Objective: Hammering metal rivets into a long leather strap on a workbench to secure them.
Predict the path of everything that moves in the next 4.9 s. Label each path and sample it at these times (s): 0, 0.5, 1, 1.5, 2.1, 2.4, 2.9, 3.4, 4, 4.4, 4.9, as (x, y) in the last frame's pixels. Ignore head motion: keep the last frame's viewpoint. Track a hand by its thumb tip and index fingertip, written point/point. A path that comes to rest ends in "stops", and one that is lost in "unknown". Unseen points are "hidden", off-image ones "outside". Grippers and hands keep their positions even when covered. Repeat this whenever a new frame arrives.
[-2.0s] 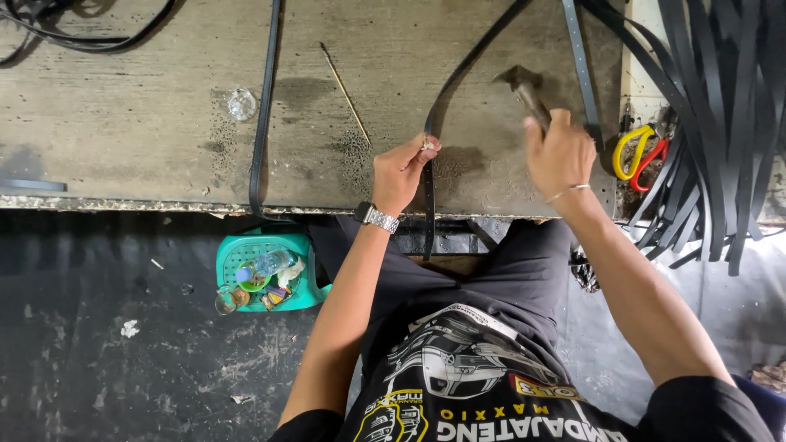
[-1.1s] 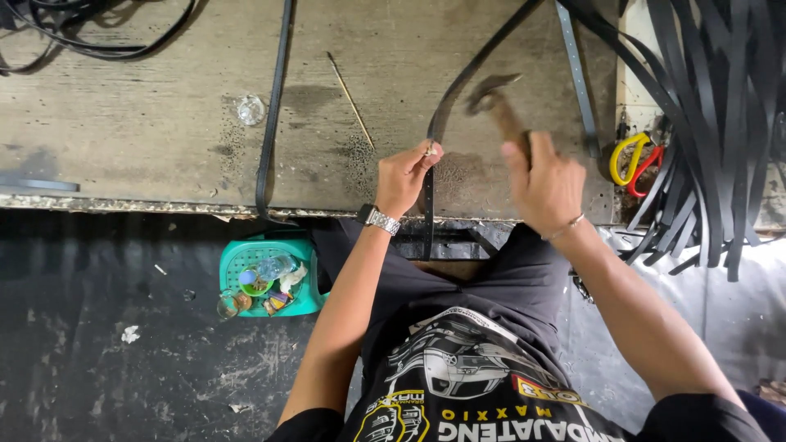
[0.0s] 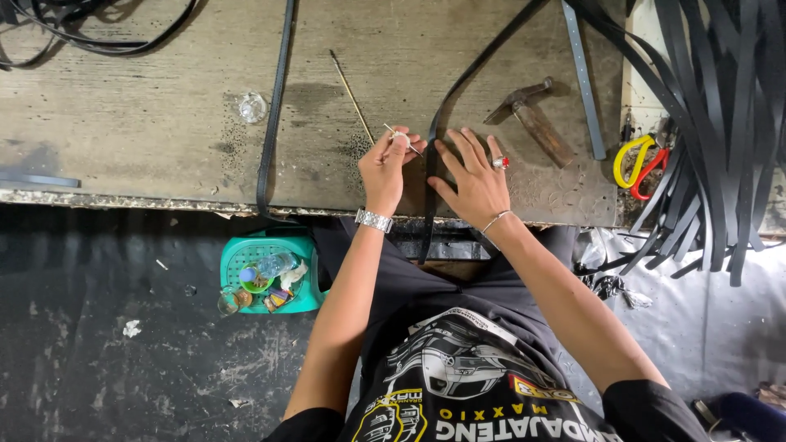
small metal punch with white wrapped grip: (402, 140) (394, 138) (395, 137) (403, 139) (404, 139) (406, 142) (416, 145) (418, 145) (419, 144) (423, 145) (432, 150)
long black leather strap: (445, 103) (439, 106) (423, 101) (429, 103) (423, 98) stops
left hand: (400, 137)/(407, 128) (395, 135)/(401, 126) (395, 135)/(400, 127) (405, 136)/(411, 130) (407, 137)/(410, 131) (408, 138)/(414, 132) (417, 143)/(420, 136) (422, 144)/(425, 134) (423, 143)/(427, 133) (432, 145)/(434, 135) (439, 153)/(440, 141)
right hand: (429, 180)/(437, 143) (432, 142)/(441, 132) (432, 167)/(432, 131) (436, 188)/(434, 148) (434, 176)/(429, 139) (422, 190)/(431, 142) (424, 186)/(435, 148) (423, 186)/(436, 148) (423, 187)/(437, 148) (423, 187)/(437, 144) (534, 146)/(553, 135)

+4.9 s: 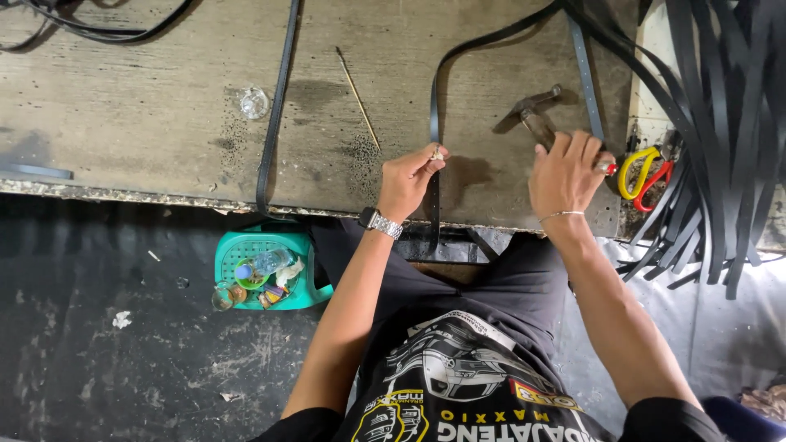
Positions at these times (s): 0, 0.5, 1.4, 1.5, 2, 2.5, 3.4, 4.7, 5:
wooden-handled hammer: (540, 128) (470, 161) (529, 124) stops
small metal punch with white wrapped grip: (437, 156) (437, 160) (437, 157) (436, 156) (393, 180) (410, 204) (429, 183) (440, 128) (440, 128)
long black leather strap: (435, 98) (435, 98) (435, 98) (435, 98) (435, 98) (423, 119) (479, 103) (375, 63) (335, 89)
left hand: (444, 159)/(446, 147) (443, 162)/(444, 157) (444, 160)/(443, 147) (440, 159)/(441, 150) (394, 187)/(403, 195) (433, 204)/(426, 203) (444, 189)/(446, 180) outside (182, 118)/(203, 110)
right hand: (538, 154)/(559, 145) (471, 187)/(493, 177) (455, 174)/(472, 140) (426, 189)/(450, 148) (430, 183)/(435, 152) (442, 189)/(429, 160) (495, 158)/(472, 136) (518, 157)/(506, 162) (529, 75)/(511, 59)

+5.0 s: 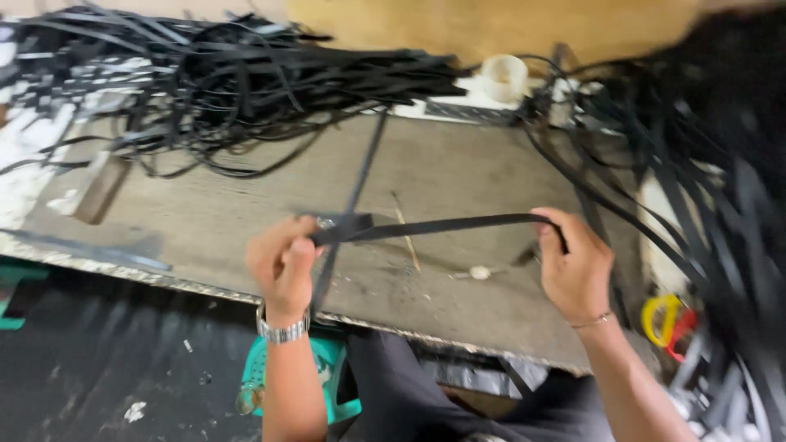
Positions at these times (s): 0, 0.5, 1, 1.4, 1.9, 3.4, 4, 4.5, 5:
small metal punch with white wrapped grip: (479, 273) (479, 273) (479, 273) (479, 273) (479, 273) (479, 273) (480, 284) (478, 300) (482, 291)
long black leather strap: (411, 228) outside hidden hidden hidden hidden hidden hidden hidden
long black leather strap: hidden hidden hidden hidden (743, 272) (473, 198) (463, 204) (464, 210) (472, 216)
left hand: (309, 240)/(319, 234) (82, 13)/outside (466, 235)/(476, 225) (564, 277)/(574, 277) (579, 293)/(589, 294) (469, 299)/(475, 314) (471, 287)/(463, 300) (474, 288)/(463, 297) (474, 304)/(458, 311)
right hand: (549, 223)/(534, 212) outside (492, 271)/(489, 257) (632, 294)/(633, 288) (720, 328)/(737, 320) (465, 205)/(465, 223) (491, 281)/(487, 276) (484, 301)/(491, 303) (484, 300)/(488, 301)

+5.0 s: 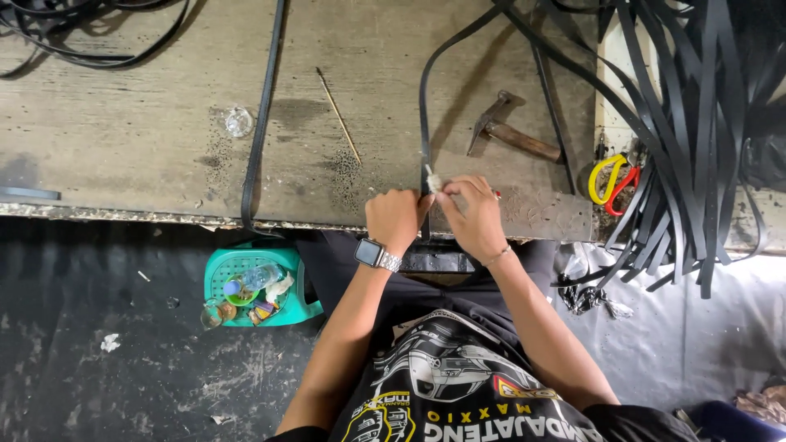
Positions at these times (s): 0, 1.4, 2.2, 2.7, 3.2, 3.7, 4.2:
small metal punch with white wrapped grip: (435, 183) (402, 157) (401, 162) (403, 157) (412, 155) stops
left hand: (431, 200)/(414, 211) (402, 157)/(406, 145) (398, 158)/(410, 156) (403, 156)/(405, 147) (411, 152)/(415, 144) (413, 153)/(418, 146) (419, 157)/(422, 149)
right hand: (440, 194)/(445, 195) (427, 201)/(433, 161) (425, 200)/(430, 169) stops

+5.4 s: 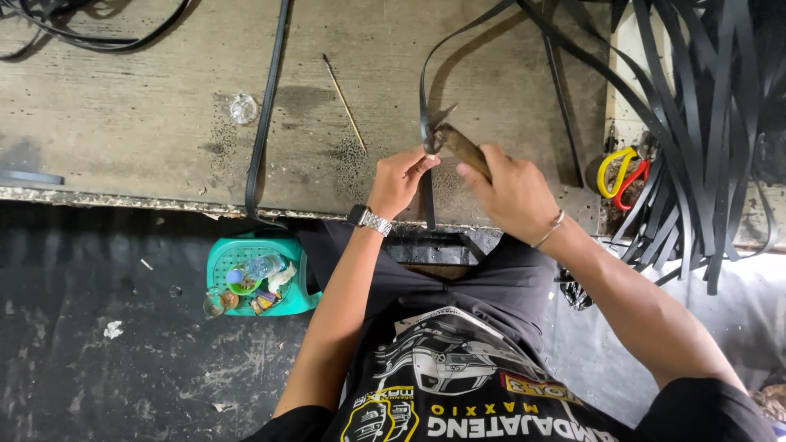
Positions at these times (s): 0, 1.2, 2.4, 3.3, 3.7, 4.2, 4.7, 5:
wooden-handled hammer: (467, 151) (525, 127) (525, 127) (495, 124) (476, 146) (528, 124) stops
small metal punch with white wrapped grip: (431, 149) (400, 142) (417, 149) (428, 155) (429, 158) (430, 156) (391, 139) (409, 148)
long black leather strap: (422, 86) (422, 86) (422, 86) (422, 86) (422, 86) (422, 86) (422, 86) (443, 98)
left hand: (435, 159)/(437, 149) (398, 141)/(407, 134) (419, 147)/(422, 138) (436, 161)/(436, 148) (436, 161)/(437, 152) (435, 160)/(435, 147) (387, 138)/(392, 125) (411, 146)/(411, 134)
right hand: (460, 170)/(481, 163) (426, 186)/(430, 148) (424, 195)/(430, 159) (492, 151)/(504, 140) (474, 173)/(485, 160) (525, 141)/(543, 124) (424, 187)/(427, 153) (423, 191)/(427, 154)

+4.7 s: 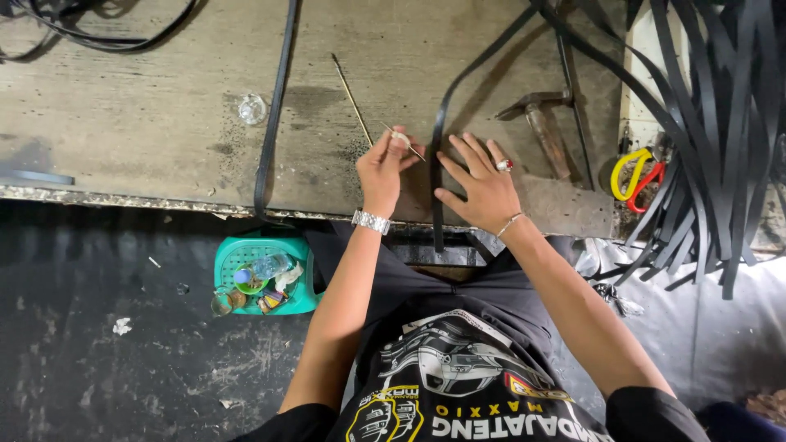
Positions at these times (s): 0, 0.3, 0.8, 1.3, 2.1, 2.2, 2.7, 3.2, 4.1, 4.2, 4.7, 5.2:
wooden-handled hammer: (542, 128) (542, 128) (542, 128) (542, 128) (542, 128) (542, 128) (513, 138) (476, 169) (544, 127) stops
small metal punch with white wrapped grip: (402, 140) (420, 149) (421, 148) (427, 152) (435, 160) (435, 163) (439, 165) (439, 162) (405, 143) (408, 146) (424, 155) (425, 155)
left hand: (398, 139)/(402, 126) (422, 147)/(421, 135) (425, 149)/(425, 136) (432, 152)/(433, 141) (441, 165)/(441, 154) (441, 168)/(443, 158) (442, 169)/(445, 157) (442, 168)/(444, 160) (403, 143)/(411, 135) (408, 145)/(412, 134) (428, 154)/(428, 141) (428, 156)/(428, 144)
right hand: (434, 188)/(438, 154) (434, 193)/(438, 155) (435, 199)/(442, 147) (433, 202)/(436, 148) (471, 169)/(476, 132) (516, 151)/(541, 120) (503, 162)/(525, 175) (468, 195)/(493, 193) (426, 189)/(435, 145) (429, 191)/(435, 148) (428, 203)/(434, 157) (428, 203)/(434, 155)

